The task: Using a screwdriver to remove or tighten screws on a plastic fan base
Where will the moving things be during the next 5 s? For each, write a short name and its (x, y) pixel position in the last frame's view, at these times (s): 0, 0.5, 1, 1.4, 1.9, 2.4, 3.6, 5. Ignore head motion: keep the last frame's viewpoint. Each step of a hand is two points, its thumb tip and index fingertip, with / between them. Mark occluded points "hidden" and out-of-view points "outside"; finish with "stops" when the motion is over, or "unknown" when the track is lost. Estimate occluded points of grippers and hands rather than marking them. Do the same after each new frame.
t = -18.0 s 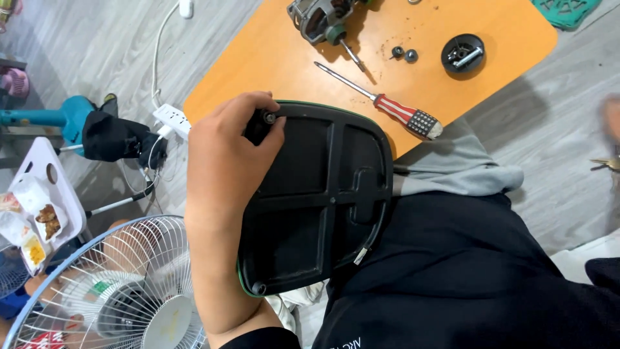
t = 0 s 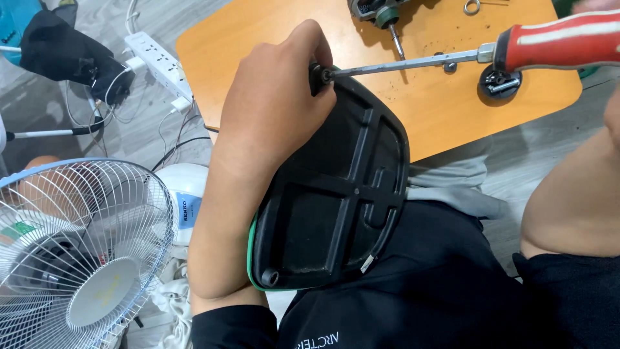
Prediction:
black plastic fan base with green rim: (327, 189) (325, 189) (330, 189) (331, 189) (330, 187) (330, 187) (334, 194) (341, 161)
screwdriver with stars-and-stripes handle: hidden hidden (505, 52) (505, 60) (503, 59) (502, 57) (526, 50) outside
left hand: (318, 84)/(316, 65) (318, 89)/(317, 69) (319, 90)/(320, 72) (322, 90)/(323, 73) (321, 91)/(322, 74) (324, 90)/(321, 73) (326, 94)/(321, 75) (294, 70)/(291, 43)

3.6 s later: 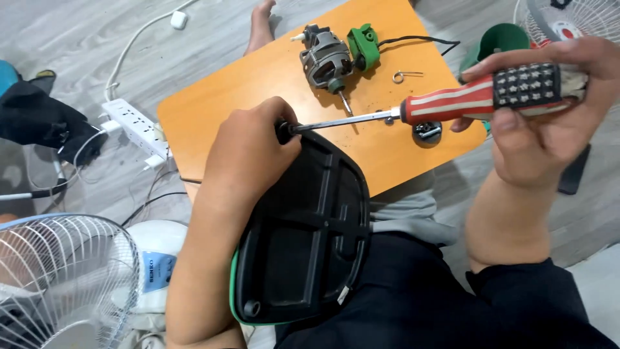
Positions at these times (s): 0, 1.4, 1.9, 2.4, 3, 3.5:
black plastic fan base with green rim: (302, 225) (307, 198) (310, 202) stops
screwdriver with stars-and-stripes handle: (422, 109) (369, 47) (367, 48) (366, 49) (386, 73) (386, 76)
left hand: (292, 141)/(288, 128) (266, 124)/(263, 104) (271, 124)/(265, 106) (265, 123)/(262, 107) (267, 127)/(260, 106) (264, 128)/(258, 110)
right hand: (500, 110)/(563, 56) (462, 15)/outside unknown

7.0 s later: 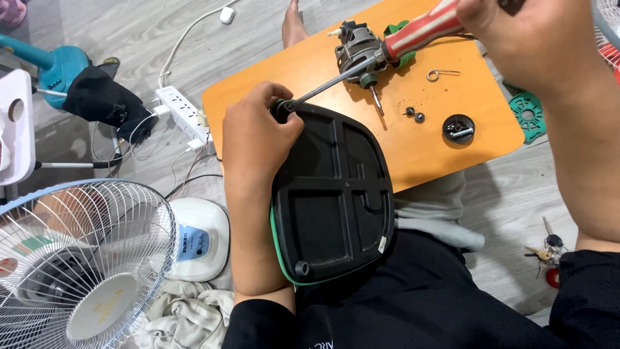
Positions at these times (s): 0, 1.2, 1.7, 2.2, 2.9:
screwdriver with stars-and-stripes handle: hidden (388, 53) (389, 53) (392, 54) (406, 107)

